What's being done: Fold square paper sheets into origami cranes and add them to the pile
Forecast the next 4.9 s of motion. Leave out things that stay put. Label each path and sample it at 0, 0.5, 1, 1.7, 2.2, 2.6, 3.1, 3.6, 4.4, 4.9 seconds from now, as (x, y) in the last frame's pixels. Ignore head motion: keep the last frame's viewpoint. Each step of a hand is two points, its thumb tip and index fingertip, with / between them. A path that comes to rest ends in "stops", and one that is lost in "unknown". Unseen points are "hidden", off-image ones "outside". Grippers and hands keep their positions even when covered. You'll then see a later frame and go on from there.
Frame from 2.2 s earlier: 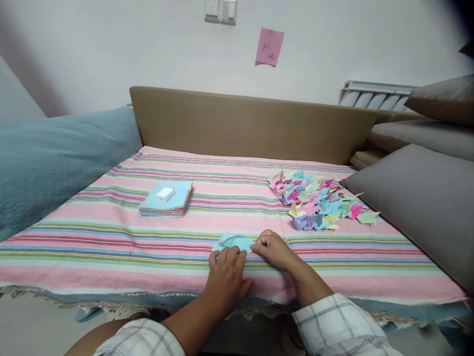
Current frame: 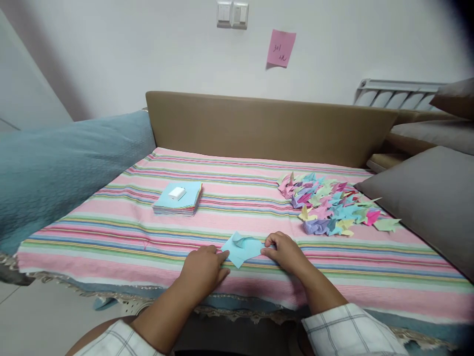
left hand: (225, 271)/(226, 256) (237, 260)/(235, 264) (241, 262)/(243, 264) (237, 259)/(243, 250) (243, 252)/(238, 260) (240, 253)/(235, 261) (235, 257)/(232, 260) (236, 260)/(227, 259) (228, 261)/(236, 257) (241, 263)/(247, 259)
right hand: (264, 251)/(267, 248) (262, 250)/(265, 251) (249, 259)/(263, 271) (251, 257)/(249, 254) (250, 248)/(248, 251) (249, 244)/(248, 247) (246, 247)/(247, 246) (246, 247)/(247, 246) (246, 247)/(247, 246) (252, 240)/(249, 242)

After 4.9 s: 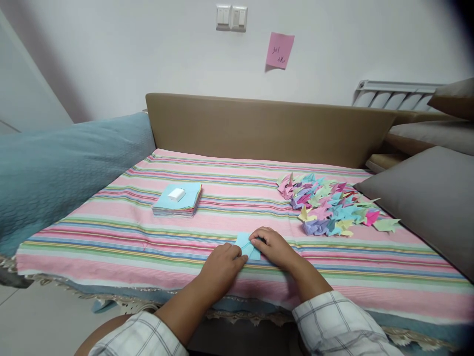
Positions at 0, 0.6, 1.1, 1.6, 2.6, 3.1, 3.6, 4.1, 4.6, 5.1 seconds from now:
left hand: (241, 264)/(247, 260) (241, 261)/(247, 257) (243, 261)/(243, 259) (240, 262)/(246, 259) (240, 264)/(249, 256) (240, 264)/(248, 256) (240, 264)/(248, 256) (240, 264)/(248, 256) (228, 260)/(235, 255) (219, 261)/(219, 260)
right hand: (252, 241)/(249, 243) (249, 251)/(250, 251) (250, 254)/(252, 252) (254, 249)/(257, 250) (259, 249)/(259, 250) (258, 248)/(260, 249) (262, 246)/(264, 242) (254, 247)/(248, 244) (251, 252)/(245, 247) (249, 252)/(245, 248)

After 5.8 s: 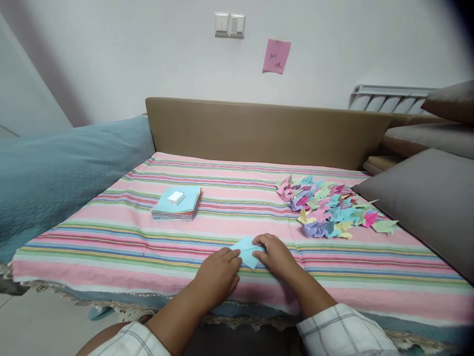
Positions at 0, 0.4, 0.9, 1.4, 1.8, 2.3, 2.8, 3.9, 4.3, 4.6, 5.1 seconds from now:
light blue folded origami paper: (247, 251) (249, 251) (246, 251) (247, 252) (243, 254) (245, 237) (242, 260) (233, 251) stops
left hand: (236, 277)/(243, 265) (236, 276)/(243, 265) (229, 258)/(230, 261) (229, 250)/(230, 255) (229, 247)/(228, 253) (245, 245)/(244, 238) (244, 256)/(241, 250) (215, 251)/(224, 244) (215, 250)/(223, 245) (220, 246)/(223, 243) (227, 256)/(234, 247)
right hand: (256, 253)/(253, 245) (266, 248)/(260, 247) (262, 251)/(248, 247) (255, 269)/(246, 245) (247, 267)/(239, 243) (249, 240)/(242, 244) (249, 244)/(252, 231) (246, 254)/(241, 249) (247, 256)/(242, 249) (247, 256)/(242, 249) (243, 256)/(237, 249)

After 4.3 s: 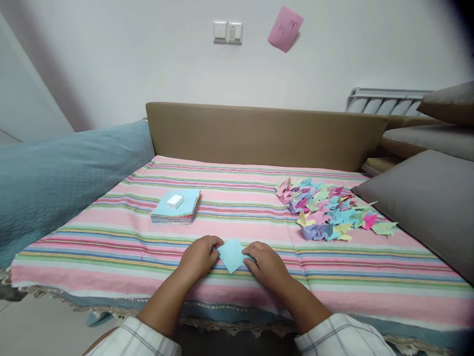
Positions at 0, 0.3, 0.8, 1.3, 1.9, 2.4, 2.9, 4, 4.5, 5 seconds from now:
light blue folded origami paper: (232, 254) (233, 254) (233, 254) (234, 256) (235, 256) (235, 254) (235, 254) (236, 251) (239, 252) (241, 252)
left hand: (214, 253)/(222, 249) (220, 250)/(222, 247) (226, 260)/(234, 250) (226, 258)/(233, 248) (229, 255)/(235, 248) (230, 252)/(236, 244) (236, 259)/(239, 248) (235, 264)/(237, 242) (238, 262)/(240, 242) (241, 259)/(244, 243)

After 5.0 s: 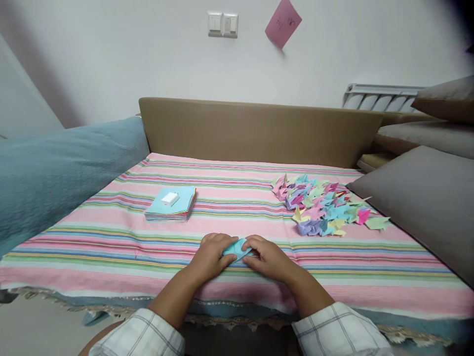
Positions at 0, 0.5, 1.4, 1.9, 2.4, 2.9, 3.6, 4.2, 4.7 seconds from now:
left hand: (236, 256)/(240, 240) (231, 253)/(224, 257) (236, 270)/(235, 258) (232, 265)/(232, 243) (233, 264)/(235, 239) (233, 260)/(235, 242) (236, 257)/(242, 251) (237, 258)/(241, 245) (237, 257)/(240, 247)
right hand: (247, 260)/(242, 252) (243, 253)/(243, 259) (244, 253)/(242, 257) (241, 252)/(238, 252) (240, 254)/(238, 252) (239, 254)/(238, 251) (244, 244)/(246, 241) (249, 248)/(244, 247) (254, 248)/(250, 247)

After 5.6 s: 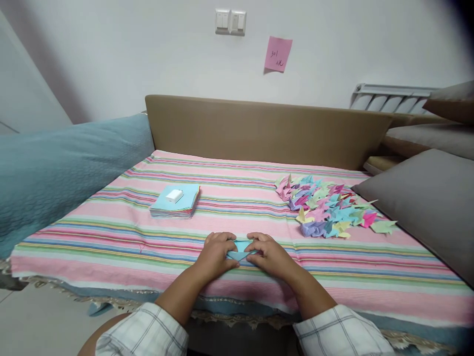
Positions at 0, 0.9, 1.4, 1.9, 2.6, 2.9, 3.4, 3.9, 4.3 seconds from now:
light blue folded origami paper: (240, 249) (238, 249) (234, 250) (232, 250) (232, 250) (232, 250) (230, 250) (234, 249) (237, 250)
left hand: (237, 266)/(237, 255) (238, 265)/(237, 258) (230, 254)/(225, 255) (226, 251)/(219, 257) (220, 249)/(213, 253) (218, 250)/(211, 252) (205, 244)/(210, 244) (227, 276)/(241, 262) (228, 275)/(241, 263)
right hand: (248, 258)/(243, 253) (243, 255)/(242, 258) (239, 254)/(241, 255) (239, 254)/(241, 256) (238, 252)/(240, 255) (238, 253)/(240, 255) (238, 253)/(241, 257) (242, 251)/(242, 254) (249, 249)/(247, 253)

